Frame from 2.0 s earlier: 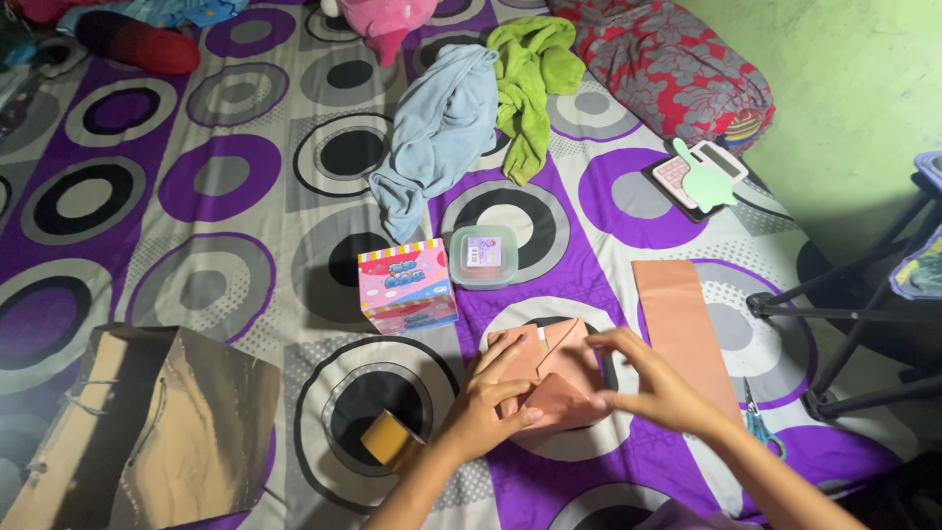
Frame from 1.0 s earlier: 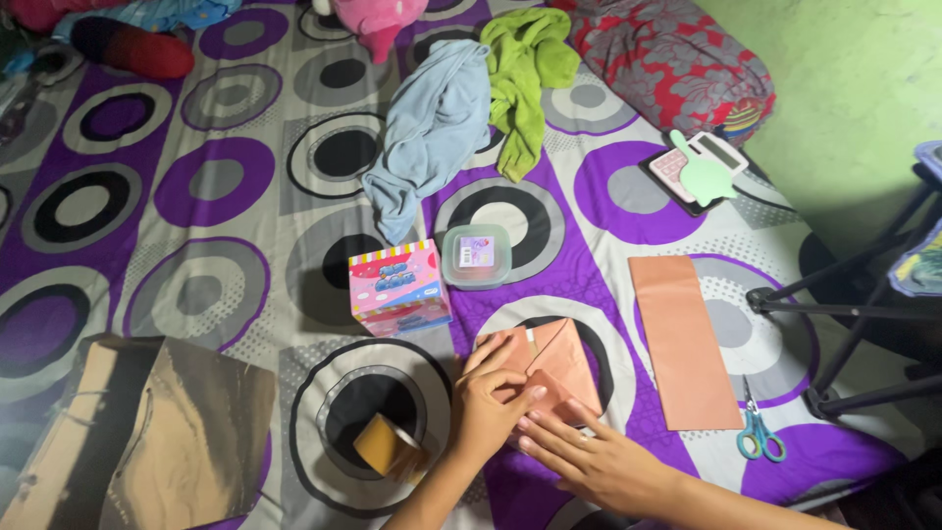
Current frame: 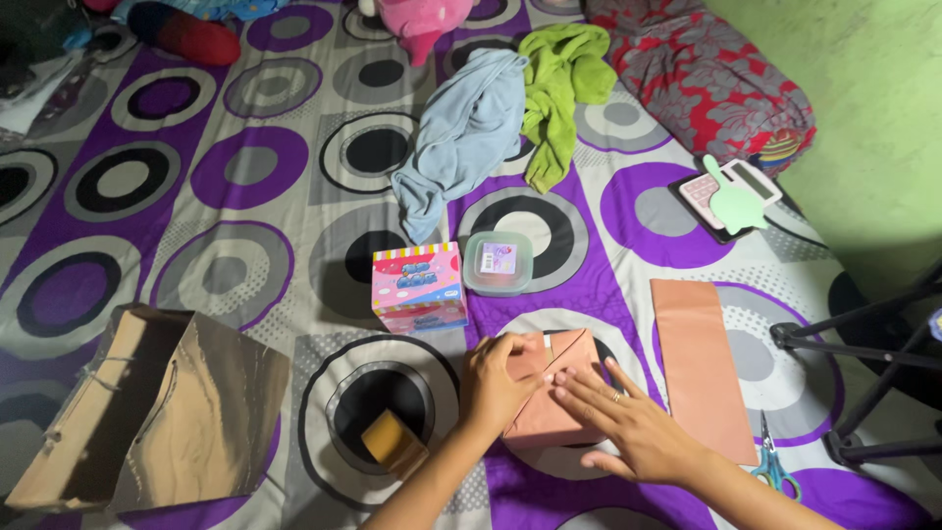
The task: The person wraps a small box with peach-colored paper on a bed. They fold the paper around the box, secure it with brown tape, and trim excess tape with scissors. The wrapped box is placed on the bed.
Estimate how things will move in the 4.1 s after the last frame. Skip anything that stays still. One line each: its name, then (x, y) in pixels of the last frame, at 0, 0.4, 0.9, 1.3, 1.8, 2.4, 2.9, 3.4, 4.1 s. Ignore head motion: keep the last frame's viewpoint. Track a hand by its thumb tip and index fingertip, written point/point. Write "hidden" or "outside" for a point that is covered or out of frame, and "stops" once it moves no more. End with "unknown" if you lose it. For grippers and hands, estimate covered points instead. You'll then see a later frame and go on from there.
roll of brown tape: (393, 443) (393, 443) (393, 443) (393, 443) (393, 443) (393, 443) (393, 443) (395, 463) (576, 353)
left hand: (546, 375)/(526, 352) (516, 425)/(506, 413) (514, 408)/(498, 393) (541, 386)/(493, 325) (540, 449)/(531, 412) (549, 460)/(555, 413) (575, 450)/(567, 413) (585, 456)/(583, 412) (560, 449)/(561, 409)
right hand: (578, 459)/(559, 385) (581, 436)/(560, 383) (582, 440)/(563, 388) (575, 442)/(555, 393) (563, 442)/(554, 387) (576, 447)/(575, 388) (591, 410)/(575, 370) (397, 460)/(405, 443) (604, 341)/(596, 351)

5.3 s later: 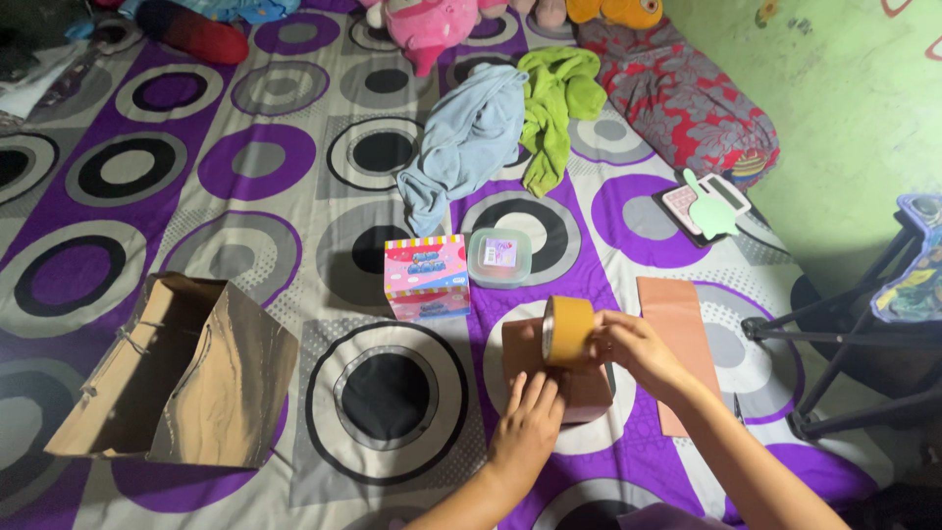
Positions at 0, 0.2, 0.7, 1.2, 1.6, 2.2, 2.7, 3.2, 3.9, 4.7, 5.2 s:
roll of brown tape: (568, 331) (561, 331) (570, 276) (578, 326) (570, 329) (566, 330) (559, 314) (550, 283) (544, 297) (543, 287) (537, 285)
left hand: (551, 413)/(556, 388) (555, 412)/(559, 380) (556, 417)/(563, 382) (552, 414)/(561, 379) (552, 411)/(563, 380) (554, 410)/(564, 375) (546, 407)/(567, 371) (548, 403)/(570, 369) (546, 321)/(528, 304) (553, 302)/(513, 279) (539, 307)/(539, 286)
right hand: (600, 327)/(586, 328) (589, 335)/(585, 301) (573, 270)/(569, 248) (580, 311)/(574, 296) (574, 312)/(568, 292) (573, 313)/(567, 293) (561, 302)/(555, 284) (560, 274)/(551, 259) (547, 308)/(538, 308) (557, 350)/(561, 309) (651, 319)/(649, 296)

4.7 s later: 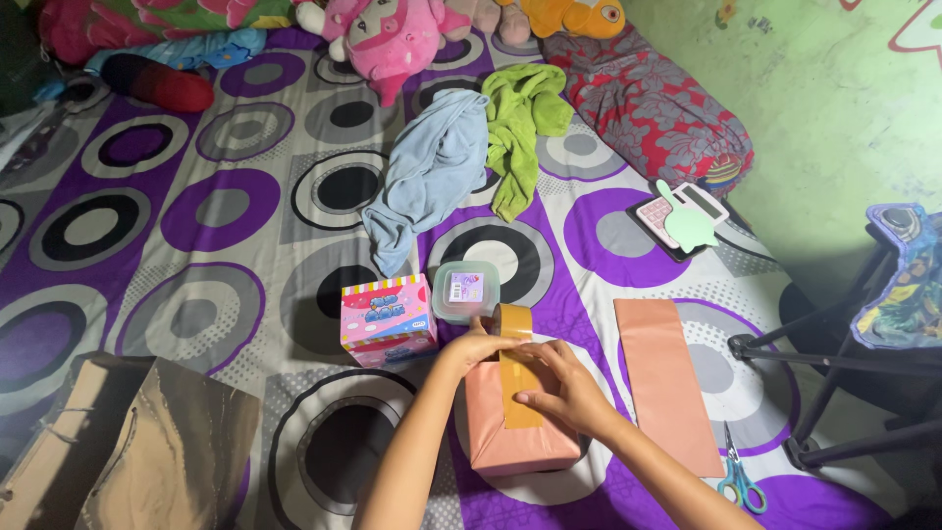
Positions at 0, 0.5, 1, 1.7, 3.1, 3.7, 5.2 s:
roll of brown tape: (512, 324) (505, 323) (507, 320) (507, 311) (506, 310) (443, 345) (362, 477)
blue-handled scissors: (736, 477) (736, 477) (722, 463) (557, 335) (546, 329) (614, 330) (610, 351)
left hand: (523, 339)/(483, 315) (509, 346)/(510, 321) (514, 348)/(521, 332) (517, 341)/(519, 309) (518, 340)/(515, 307) (461, 383)/(442, 330) (485, 374)/(494, 362)
right hand: (520, 402)/(522, 356) (620, 356)/(617, 331) (704, 481)/(711, 445) (582, 368)/(586, 363) (569, 353)/(565, 358) (617, 353)/(620, 329) (525, 387)/(506, 367)

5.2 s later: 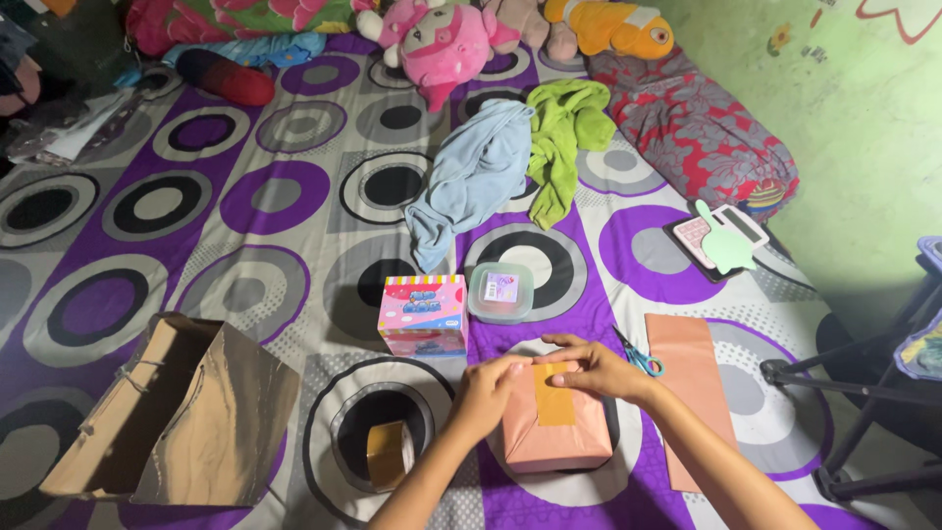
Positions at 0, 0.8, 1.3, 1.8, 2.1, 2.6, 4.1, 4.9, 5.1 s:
box wrapped in peach paper: (556, 415) (553, 412) (550, 391) (570, 404) (571, 404) (577, 396) (534, 403) (535, 412) (538, 401)
left hand: (518, 365)/(526, 355) (487, 402)/(482, 366) (505, 374)/(494, 393) (542, 382)/(504, 339) (540, 370)/(506, 340) (519, 375)/(535, 360) (518, 422)/(475, 409) (551, 466)/(545, 444) (553, 467)/(551, 452)
right hand: (554, 382)/(537, 362) (598, 374)/(573, 362) (588, 343)/(569, 362) (578, 341)/(583, 317) (572, 368)/(581, 325) (615, 359)/(586, 368) (576, 381)/(579, 366) (561, 472)/(557, 459) (567, 450)/(577, 448)

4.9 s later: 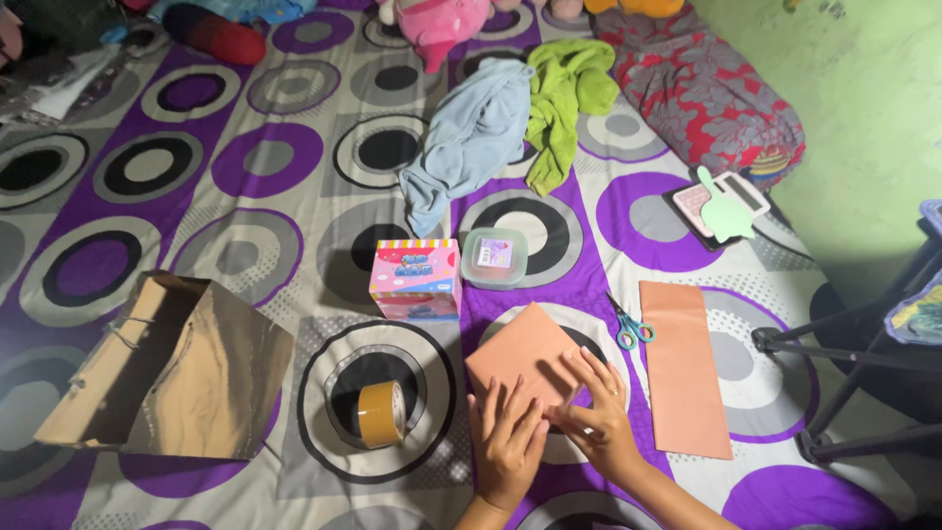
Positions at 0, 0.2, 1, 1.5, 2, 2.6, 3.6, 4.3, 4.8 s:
box wrapped in peach paper: (528, 368) (533, 355) (541, 378) (535, 375) (544, 376) (534, 369) (558, 329) (608, 208) (618, 225)
left hand: (543, 419)/(537, 398) (545, 420)/(543, 406) (501, 321)/(497, 321) (475, 352)/(469, 351) (549, 304)/(539, 298) (502, 323)/(486, 317) (548, 344)/(539, 341) (573, 193)/(575, 211) (634, 346)/(625, 336)
right hand: (552, 425)/(549, 413) (559, 404)/(568, 403) (514, 333)/(504, 322) (517, 317)/(513, 315) (557, 319)/(560, 321) (568, 385)/(570, 370) (606, 322)/(600, 300) (633, 212)/(639, 199) (724, 344)/(738, 338)

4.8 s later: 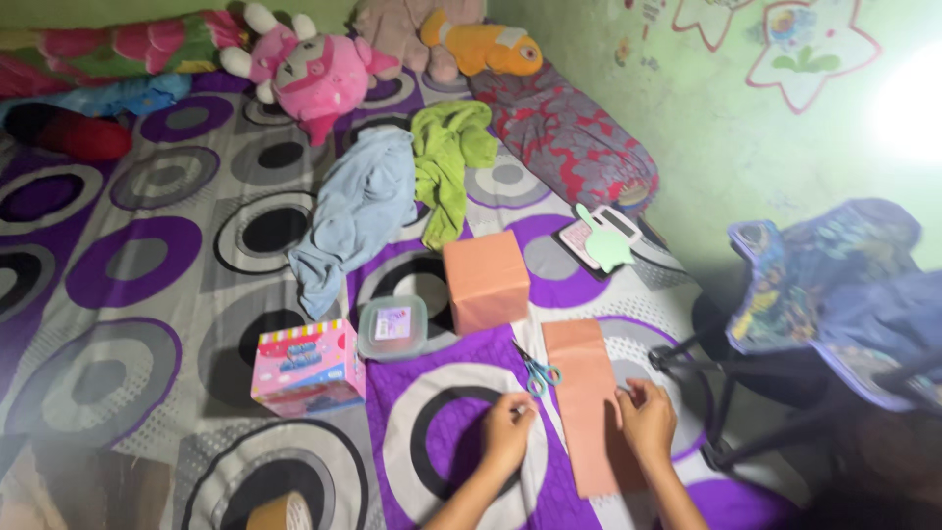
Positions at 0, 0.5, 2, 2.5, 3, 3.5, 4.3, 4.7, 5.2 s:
folded sheet of peach paper: (593, 406) (605, 410) (598, 420) (627, 422) (596, 393) (190, 444) (157, 505) (159, 503) (167, 507)
pink printed carton: (308, 368) (308, 368) (265, 379) (253, 411) stops
left hand: (535, 406)/(528, 396) (605, 453)/(588, 439) (253, 379)/(242, 395) (524, 430)/(516, 421) (534, 449)/(523, 449) (278, 432)/(306, 425) (195, 498)/(217, 478) (189, 496)/(207, 475) (206, 500)/(215, 475)
right hand: (616, 387)/(628, 378) (644, 444)/(654, 439) (326, 378)/(338, 364) (649, 446)/(688, 444) (578, 401)/(591, 383) (298, 498)/(288, 465) (237, 500)/(226, 463) (231, 522)/(230, 487) (248, 511)/(252, 484)

